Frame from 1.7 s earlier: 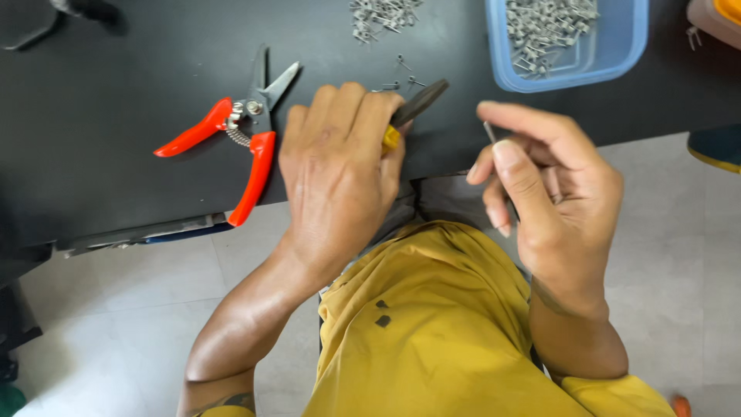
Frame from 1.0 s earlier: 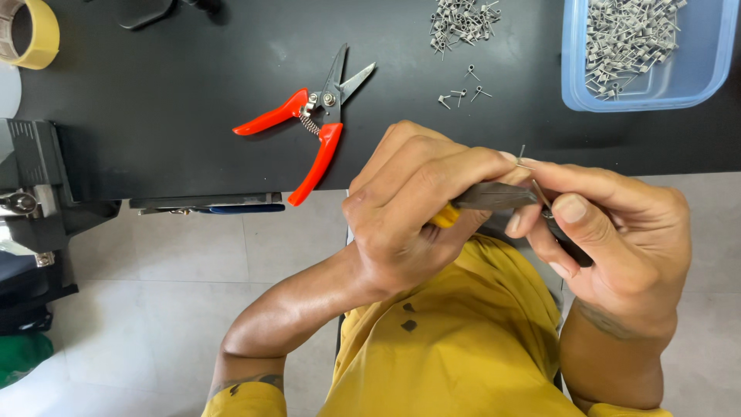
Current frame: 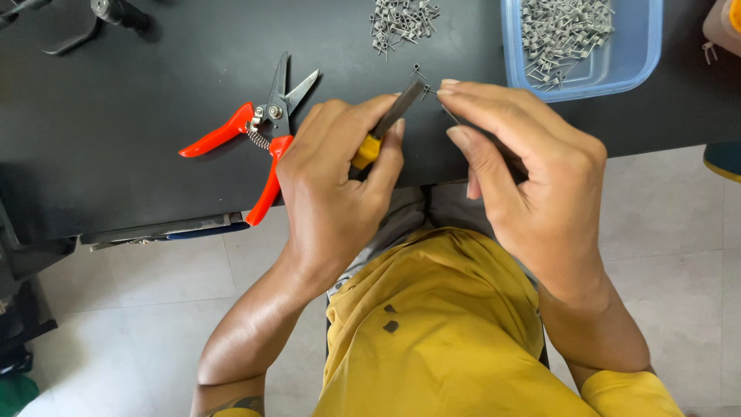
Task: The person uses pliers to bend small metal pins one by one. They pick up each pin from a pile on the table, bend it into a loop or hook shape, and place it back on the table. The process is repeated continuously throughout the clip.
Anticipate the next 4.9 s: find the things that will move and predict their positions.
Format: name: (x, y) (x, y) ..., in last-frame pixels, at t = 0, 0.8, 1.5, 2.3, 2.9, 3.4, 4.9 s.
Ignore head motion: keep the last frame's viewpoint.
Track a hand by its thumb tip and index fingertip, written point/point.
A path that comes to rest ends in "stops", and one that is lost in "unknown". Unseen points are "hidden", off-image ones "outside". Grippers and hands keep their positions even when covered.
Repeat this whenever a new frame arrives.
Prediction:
yellow-handled pliers: (377, 133) (393, 154) (392, 147) (433, 207) (442, 236) (451, 225) (421, 239)
black-handled metal rod tool: (506, 156) (494, 215) (518, 201) (555, 209) (551, 249) (543, 226) (553, 231)
small coiled metal pin: (426, 89) (450, 110) stops
small coiled metal pin: (403, 131) (449, 166) (455, 155) (495, 160) (528, 201) (540, 182) (559, 210)
left hand: (394, 121)/(401, 105) (431, 163)/(433, 177) (441, 153)/(443, 159) (424, 202)/(450, 156) (444, 225)/(472, 190) (428, 216)/(462, 186) (412, 220)/(436, 182)
right hand: (462, 121)/(441, 102) (467, 187)/(474, 178) (462, 165)/(490, 158) (503, 166)/(527, 154) (548, 207)/(537, 205) (560, 201)/(552, 186) (575, 217)/(572, 218)

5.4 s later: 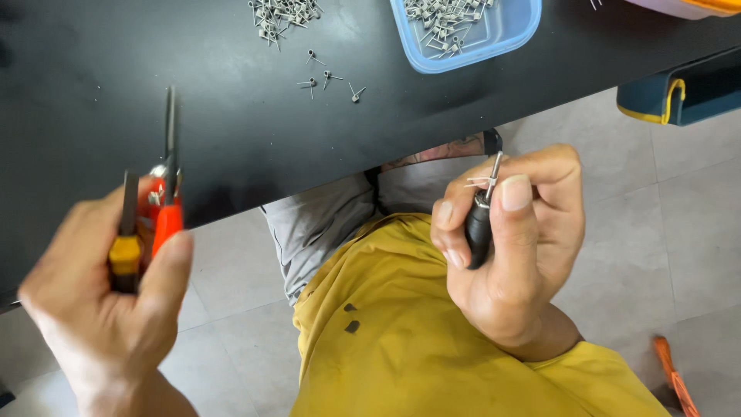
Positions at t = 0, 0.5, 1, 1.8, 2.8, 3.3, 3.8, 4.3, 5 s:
yellow-handled pliers: (126, 237) hidden hidden (204, 175) (311, 198) (343, 210) (348, 239) (347, 233) (371, 236)
red-handled snips: (164, 185) (430, 243) (457, 229) (81, 123) stops
black-handled metal rod tool: (478, 226) (471, 233) (487, 224) (463, 194) (447, 180) (457, 197) (456, 229) (453, 215) (462, 230)
small coiled metal pin: (311, 82) (311, 82) (311, 82) (311, 82) (402, 132) (412, 151) (434, 183) (448, 166) (453, 190)
left hand: (178, 225)/(157, 192) (438, 311)/(425, 219) (468, 286)/(449, 211) (215, 145)/(190, 127) (329, 193)/(328, 184) (345, 208)/(348, 150) (360, 227)/(363, 179) (337, 229)/(348, 189) (354, 228)/(380, 191)
right hand: (516, 184)/(499, 193) (525, 182)/(510, 203) (531, 186)/(514, 198) (450, 129)/(442, 88) (397, 141)/(389, 126) (407, 159)/(416, 145) (441, 187)/(437, 184) (460, 182)/(448, 167) (448, 182)/(439, 199)

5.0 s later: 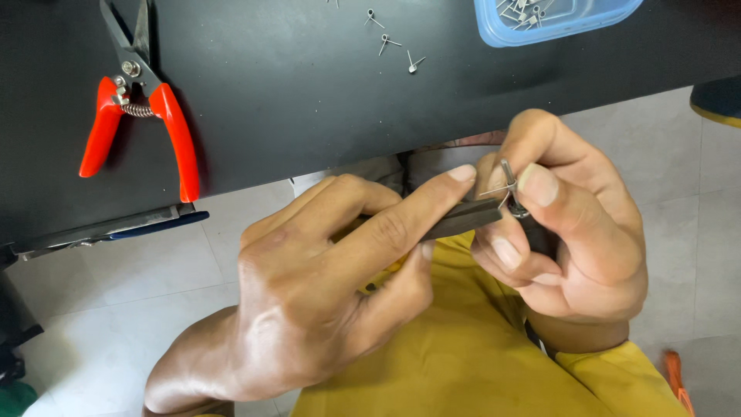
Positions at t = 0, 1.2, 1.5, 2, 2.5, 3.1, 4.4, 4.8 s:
yellow-handled pliers: (431, 227) (102, 143) (109, 187) (433, 279) (453, 224) (242, 187) (366, 124) (393, 152)
red-handled snips: (131, 73) (131, 73) (163, 123) (497, 219) (551, 203) (272, 113) (175, 65) (175, 65)
black-handled metal rod tool: (535, 232) (576, 232) (570, 216) (551, 210) (567, 218) (556, 177) (502, 181) (548, 158)
small coiled metal pin: (412, 68) (412, 68) (412, 68) (412, 68) (412, 68) (412, 68) (444, 134) (473, 112)
small coiled metal pin: (511, 184) (615, 182) (614, 164) (618, 157) hidden hidden hidden hidden
left hand: (409, 216)/(451, 179) (199, 131)/(100, 105) (142, 236)/(131, 234) (503, 302)/(480, 185) (552, 278)/(523, 187) (308, 158)/(237, 103) (438, 122)/(438, 119) (423, 151)/(422, 117)
right hand: (527, 176)/(511, 195) (654, 200)/(618, 197) (652, 180)/(609, 182) (646, 172)/(604, 176) (643, 168)/(607, 175) (577, 133)/(558, 130) (477, 135)/(468, 142) (488, 113)/(493, 100)

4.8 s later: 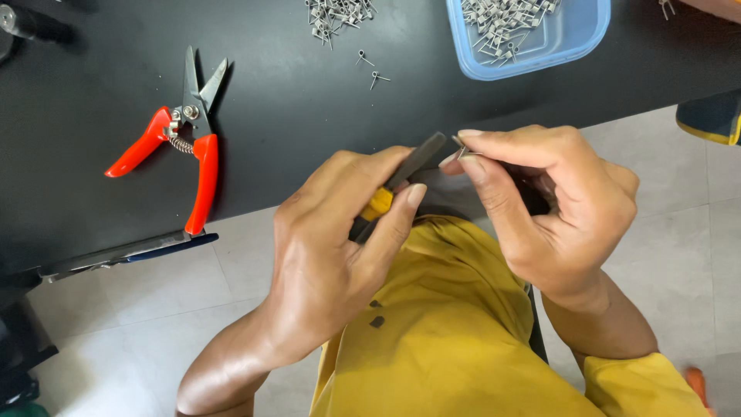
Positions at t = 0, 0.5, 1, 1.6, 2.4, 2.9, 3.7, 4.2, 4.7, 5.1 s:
yellow-handled pliers: (388, 191) (407, 216) (411, 242) (410, 239) (423, 254) (435, 243) (159, 174) (405, 275) (445, 248) (450, 250)
red-handled snips: (190, 116) (190, 116) (190, 116) (190, 116) (190, 116) (190, 116) (199, 137) (442, 260) (531, 235) (526, 245)
black-handled metal rod tool: (529, 195) (534, 216) (498, 224) (519, 229) (536, 247) (519, 207) (560, 249) (551, 239) (545, 253) (559, 220)
small coiled metal pin: (463, 148) (469, 162) (486, 187) (506, 179) (516, 206) (515, 202) (607, 206) (612, 199) hidden hidden
left hand: (414, 190)/(413, 160) (400, 210)/(419, 161) (407, 226)/(427, 190) (388, 229)/(417, 195) (403, 240)/(445, 209) (378, 228)/(440, 190) (226, 171)/(181, 165) (430, 317)/(454, 234) (540, 293)/(512, 212) (539, 295)/(504, 222)
right hand: (473, 155)/(477, 142) (483, 171)/(495, 159) (504, 193)/(504, 182) (531, 194)/(514, 179) (530, 196)/(512, 213) (524, 205)/(524, 197) (622, 220)/(593, 228) (631, 218)/(593, 209) (614, 213)/(593, 211) (620, 215)/(596, 209)

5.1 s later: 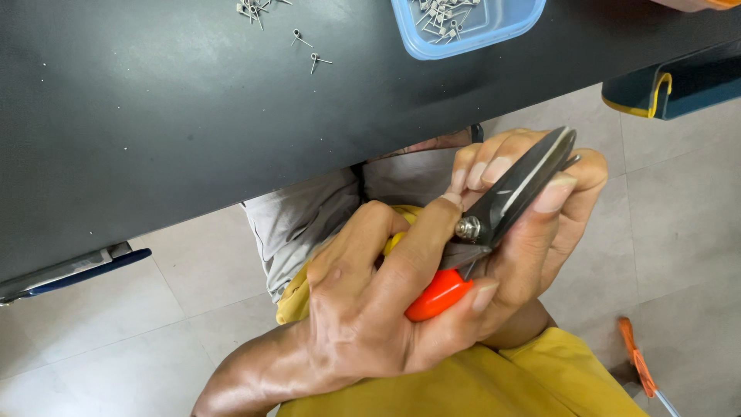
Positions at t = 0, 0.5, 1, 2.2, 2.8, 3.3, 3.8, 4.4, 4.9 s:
yellow-handled pliers: (396, 243) (118, 191) (288, 52) (358, 215) (353, 238) (363, 230) (368, 235) (363, 238) (374, 233)
red-handled snips: (472, 231) (136, 131) (134, 118) stops
black-handled metal rod tool: (503, 200) (514, 166) (444, 150) (483, 192) (486, 233) (460, 213) (470, 231) (484, 228) (472, 209)
small coiled metal pin: (296, 34) (296, 34) hidden (428, 146) (455, 198) (443, 172) (443, 187) (454, 186) (455, 167)
left hand: (490, 282)/(450, 208) (187, 163)/(112, 129) (265, 65)/(276, 44) (360, 212)/(374, 155) (366, 231)/(394, 189) (352, 226)/(370, 180) (343, 222)/(377, 179) (347, 221)/(379, 190) (377, 220)/(381, 181)
right hand: (561, 190)/(537, 185) (527, 101)/(540, 50) (430, 120)/(406, 96) (442, 156)/(441, 134) (474, 193)/(468, 205) (469, 189)/(468, 171) (475, 201)/(457, 184) (476, 194)/(455, 187) (472, 175)/(478, 161)

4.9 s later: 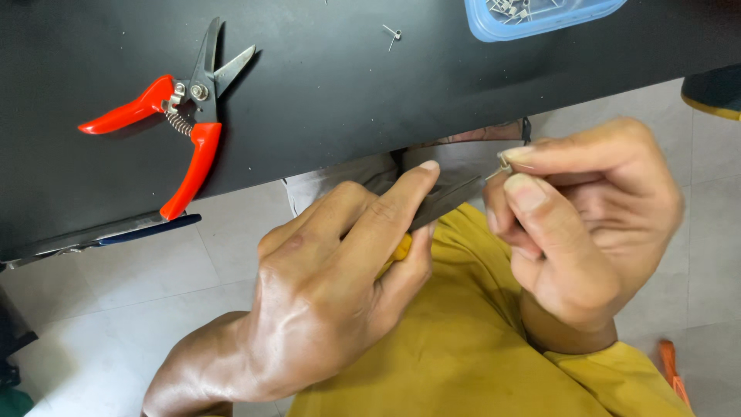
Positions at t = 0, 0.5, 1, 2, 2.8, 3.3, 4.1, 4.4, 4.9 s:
yellow-handled pliers: (415, 226) (426, 220) (443, 219) (427, 222) (444, 226) (439, 207) (451, 209) (406, 172) (377, 67)
black-handled metal rod tool: (519, 211) (520, 186) (520, 195) (549, 231) (542, 197) (550, 209) (523, 191) (559, 167) (593, 109)
small coiled metal pin: (507, 167) (515, 164) (519, 182) (534, 189) (539, 189) (553, 163) (519, 173) (554, 152) (586, 58)
left hand: (418, 214)/(427, 175) (421, 204)/(436, 165) (427, 206)/(451, 166) (399, 199)/(449, 166) (422, 206)/(457, 163) (424, 194)/(454, 156) (422, 194)/(468, 158) (397, 160)/(420, 118) (380, 60)/(399, 20)
right hand: (524, 176)/(531, 162) (533, 168)/(559, 158) (541, 185)/(545, 182) (553, 180)/(530, 198) (565, 188)/(575, 185) (580, 177)/(580, 162) (534, 191)/(545, 177) (565, 173)/(587, 163) (598, 108)/(602, 65)

